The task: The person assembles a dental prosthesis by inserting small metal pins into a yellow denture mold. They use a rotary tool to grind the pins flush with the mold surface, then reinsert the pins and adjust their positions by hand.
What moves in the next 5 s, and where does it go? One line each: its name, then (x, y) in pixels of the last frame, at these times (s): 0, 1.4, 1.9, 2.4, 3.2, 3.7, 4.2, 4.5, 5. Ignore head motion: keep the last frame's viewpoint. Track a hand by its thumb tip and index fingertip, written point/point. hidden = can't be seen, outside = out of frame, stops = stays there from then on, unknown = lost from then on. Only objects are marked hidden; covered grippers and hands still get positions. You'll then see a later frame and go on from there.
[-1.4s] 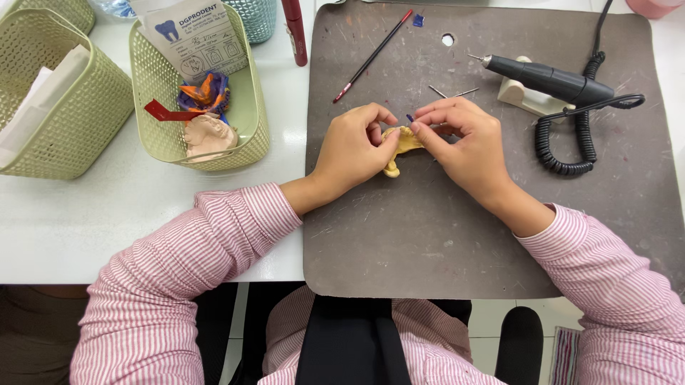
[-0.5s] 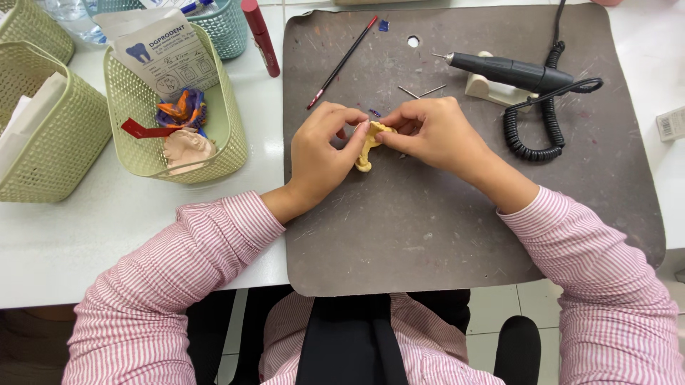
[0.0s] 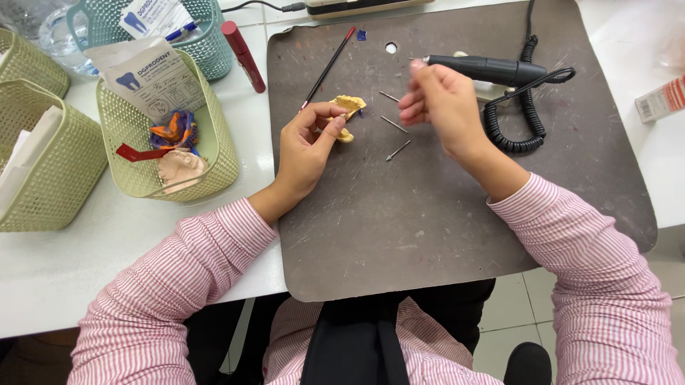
black corded rotary tool: (487, 71) outside outside outside (564, 2) (478, 122) (455, 172) (442, 200) (431, 202)
tiny tooth-shaped dental piece: (345, 117) hidden hidden hidden hidden (375, 135) (373, 139) stops
left hand: (341, 121)/(343, 111) (383, 194)/(382, 186) (383, 195)/(383, 187) (383, 194)/(383, 186) (376, 151)/(379, 146) (364, 138)/(373, 134) (363, 141)/(372, 139) (365, 144)/(372, 143) (363, 142)/(371, 145)
right hand: (419, 71)/(412, 83) outside outside outside outside (429, 114)/(432, 92) (394, 149)/(401, 131) (380, 162)/(394, 152) (376, 161)/(391, 152)

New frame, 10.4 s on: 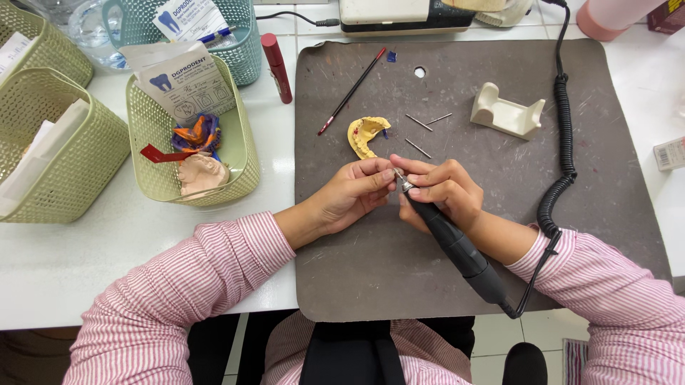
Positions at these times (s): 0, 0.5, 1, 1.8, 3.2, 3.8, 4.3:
black corded rotary tool: (455, 244) (455, 242) (457, 242) (457, 242) (472, 239) (462, 244) (455, 244)
right hand: (400, 188)/(419, 188) (401, 190)/(419, 188) (401, 189)/(419, 189) (403, 188)/(422, 187) (414, 184)/(435, 178) (404, 192)/(423, 189) (401, 193)/(419, 191)

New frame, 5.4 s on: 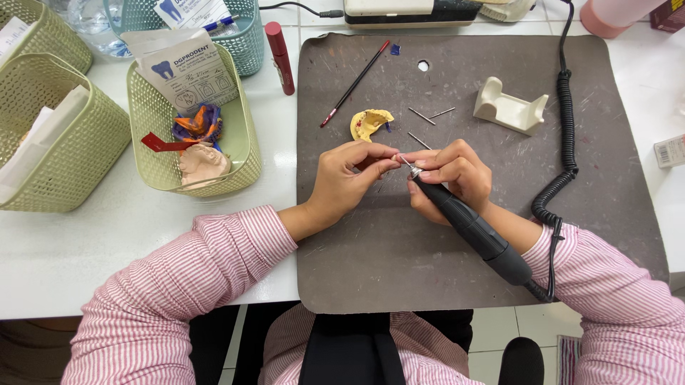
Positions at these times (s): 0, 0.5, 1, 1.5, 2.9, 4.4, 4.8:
black corded rotary tool: (472, 227) (469, 231) (475, 226) (473, 228) (471, 230) (469, 233) (506, 181)
tiny tooth-shaped dental piece: (399, 158) (395, 163) (398, 168) stops
left hand: (392, 163)/(395, 153) (391, 169)/(394, 164) (394, 172)/(397, 169) (393, 173)/(396, 170) (393, 174)/(396, 172) (392, 178)/(392, 173) (392, 177)/(390, 171)
right hand: (411, 177)/(429, 172) (407, 181)/(425, 177) (408, 185)/(426, 176) (406, 186)/(423, 178) (406, 187)/(424, 180) (404, 192)/(422, 184) (438, 142)/(453, 129)

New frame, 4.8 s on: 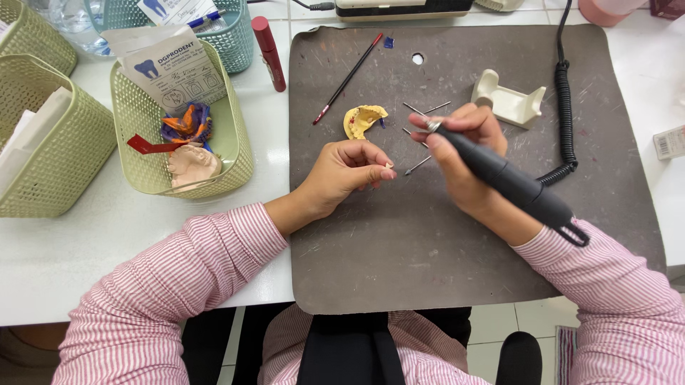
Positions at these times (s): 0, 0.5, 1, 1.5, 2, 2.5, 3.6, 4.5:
yellow dental mold: (361, 120) (361, 120) (361, 120) (361, 120) (361, 120) (361, 120) (363, 142) (373, 151)
black corded rotary tool: (503, 178) (533, 93) (525, 94) stops
tiny tooth-shaped dental piece: (390, 167) (392, 166) (393, 165) (393, 164) (401, 164) (399, 135) (417, 121) (391, 142)
left hand: (387, 173)/(386, 167) (388, 172)/(388, 168) (390, 172)/(390, 169) (389, 171)/(390, 167) (390, 165)/(400, 164) (372, 144)/(385, 134) (379, 178)/(371, 115) (389, 175)/(378, 127)
right hand: (434, 137)/(449, 124) (509, 55)/(490, 79) outside outside (477, 72)/(486, 81) (410, 148)/(404, 134) (429, 123)/(417, 116) (402, 147)/(395, 139)

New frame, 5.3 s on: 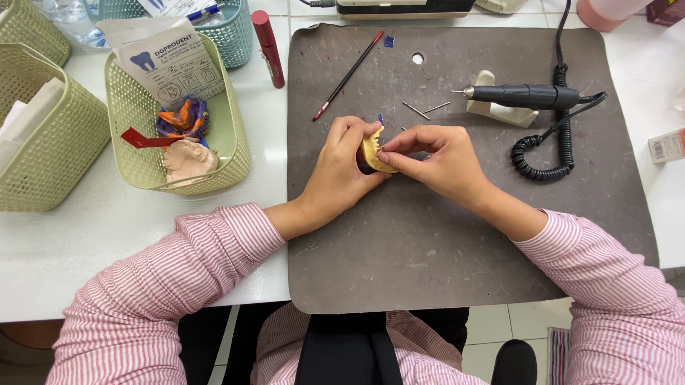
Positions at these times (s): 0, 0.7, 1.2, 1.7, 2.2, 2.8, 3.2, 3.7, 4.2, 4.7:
left hand: (390, 174)/(378, 124) (389, 175)/(377, 125) (389, 175)/(379, 124) (389, 176)/(378, 124) (388, 176)/(379, 124) (387, 177)/(377, 126) (387, 170)/(373, 127) (390, 173)/(370, 112) (389, 170)/(373, 112) (389, 168)/(376, 114)
right hand: (388, 157)/(386, 148) (392, 152)/(385, 141) (389, 152)/(386, 147) (391, 151)/(387, 144) (388, 157)/(388, 150) (395, 151)/(387, 150) (386, 170)/(384, 151) (402, 166)/(393, 152) (396, 163)/(393, 151) (395, 164)/(390, 152)

